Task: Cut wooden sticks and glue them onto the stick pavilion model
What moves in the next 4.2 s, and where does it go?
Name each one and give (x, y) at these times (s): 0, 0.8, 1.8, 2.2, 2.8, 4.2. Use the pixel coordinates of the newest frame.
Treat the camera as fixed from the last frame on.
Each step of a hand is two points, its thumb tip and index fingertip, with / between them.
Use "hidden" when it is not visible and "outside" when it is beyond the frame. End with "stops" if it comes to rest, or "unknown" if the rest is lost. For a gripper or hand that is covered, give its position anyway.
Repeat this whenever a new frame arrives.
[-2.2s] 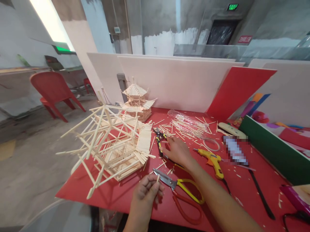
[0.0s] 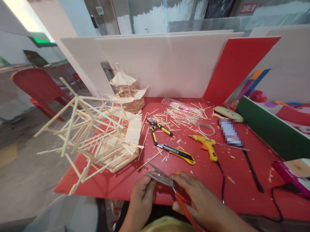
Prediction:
scissors with yellow and red handles: (174, 185) (180, 186) (179, 186) (168, 176) stops
short wooden stick: (152, 181) (158, 180) (155, 179) (125, 180) (122, 172) (123, 157)
left hand: (159, 178)/(162, 186) (163, 178)/(164, 188) (157, 179)/(160, 185) (124, 173)/(127, 181) (122, 173)/(124, 169) (120, 151)/(122, 155)
right hand: (177, 205)/(168, 180) (179, 201)/(175, 180) (176, 196)/(173, 182) (173, 184)/(170, 179) (128, 183)/(126, 179) (125, 164)/(126, 166)

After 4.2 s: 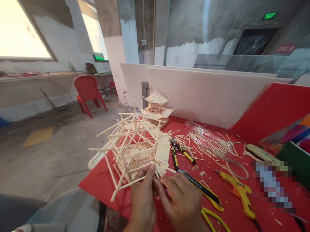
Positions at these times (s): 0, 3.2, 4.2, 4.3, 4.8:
yellow hot glue gun: (240, 189) (261, 178) (169, 166) stops
short wooden stick: (156, 173) (158, 177) (149, 181) stops
left hand: (155, 165)/(153, 170) (161, 175)/(157, 178) (151, 186)/(150, 184) (150, 187)/(149, 184) (151, 186)/(151, 185)
right hand: (160, 181)/(160, 183) (253, 191)/(254, 184) (174, 167)/(182, 168) stops

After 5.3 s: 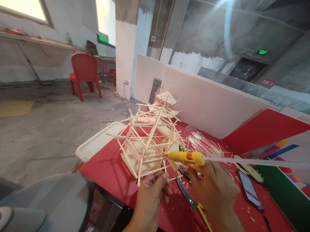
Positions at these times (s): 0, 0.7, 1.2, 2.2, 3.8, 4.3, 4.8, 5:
yellow hot glue gun: (191, 159) (199, 167) (199, 171) (197, 169) (193, 168) (230, 179) (233, 197) (239, 202)
short wooden stick: (166, 170) (167, 165) (169, 164) (171, 164) stops
left hand: (168, 173)/(165, 177) (169, 166)/(169, 178) (172, 163)/(171, 174) (171, 159)/(165, 167) (172, 160)/(167, 168) (172, 160)/(167, 168) (173, 158)/(167, 166) (173, 158)/(166, 166)
right hand: (193, 162)/(199, 163) (200, 170)/(208, 172) (208, 174)/(211, 179) (205, 173)/(207, 174) (204, 172)/(205, 173) (224, 184)/(232, 193) (233, 199)/(232, 199) (198, 189)/(199, 192)

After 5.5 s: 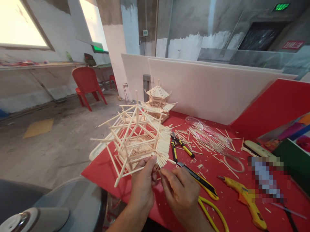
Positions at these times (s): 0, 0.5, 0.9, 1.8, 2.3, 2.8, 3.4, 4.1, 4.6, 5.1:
yellow hot glue gun: (245, 193) (245, 193) (245, 193) (245, 193) (245, 193) (245, 189) (225, 197) (201, 189) (201, 189) (194, 188)
left hand: (156, 155)/(153, 165) (156, 155)/(152, 165) (156, 155)/(153, 165) (160, 180)/(153, 196) (173, 189)/(167, 189) (177, 183)/(171, 201) (166, 184)/(165, 203) (155, 184)/(156, 204) stops
right hand: (164, 175)/(162, 171) (166, 172)/(165, 172) (166, 171)/(166, 172) (176, 186)/(173, 180) (178, 185)/(173, 187) (248, 201)/(249, 194) (228, 214)/(219, 205) (199, 202)/(199, 202) (198, 203)/(198, 203) (192, 202)/(190, 191)

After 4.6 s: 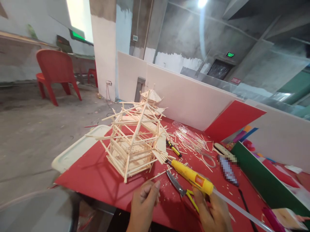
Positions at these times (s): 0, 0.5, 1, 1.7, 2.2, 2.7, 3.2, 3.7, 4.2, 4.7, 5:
yellow hot glue gun: (196, 179) (191, 179) (191, 182) (197, 184) (191, 183) (184, 172) (189, 172) (191, 165) (188, 154) (184, 146) (184, 149)
left hand: (158, 181)/(157, 202) (158, 181)/(158, 201) (157, 181)/(158, 201) (160, 182)/(158, 201) (158, 180)/(157, 200) (162, 181)/(160, 202) (166, 181)/(163, 201) (167, 179)/(163, 197) (170, 174)/(165, 191) (167, 172)/(163, 189) (167, 172)/(163, 189)
right hand: (196, 191)/(194, 192) (191, 191)/(187, 183) (192, 194)/(189, 180) (194, 196)/(192, 184) (192, 195)/(189, 185) (185, 180)/(178, 183) (190, 178)/(183, 183) (193, 171)/(183, 175) (190, 160)/(182, 165) (185, 149)/(179, 155) (186, 152)/(180, 159)

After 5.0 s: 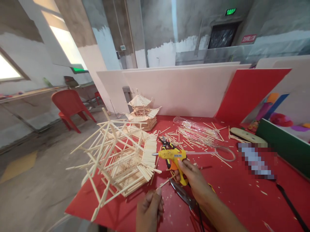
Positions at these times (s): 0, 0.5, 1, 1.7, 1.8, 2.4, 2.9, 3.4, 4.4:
yellow hot glue gun: (175, 156) (173, 148) (175, 159) (171, 156) (172, 156) (179, 162) (179, 139) (175, 137) (175, 142)
left hand: (160, 189)/(161, 208) (160, 193)/(161, 213) (160, 195)/(162, 215) (163, 197)/(164, 217) (161, 198)/(163, 218) (164, 198)/(164, 219) (167, 197)/(166, 218) (166, 194)/(165, 216) (167, 197)/(165, 217)
right hand: (178, 160)/(176, 167) (175, 151)/(172, 156) (178, 164)/(177, 170) (174, 161)/(172, 166) (175, 161)/(172, 165) (183, 167)/(181, 173) (180, 141)/(177, 146) (176, 139)/(174, 143) (176, 144)/(174, 149)

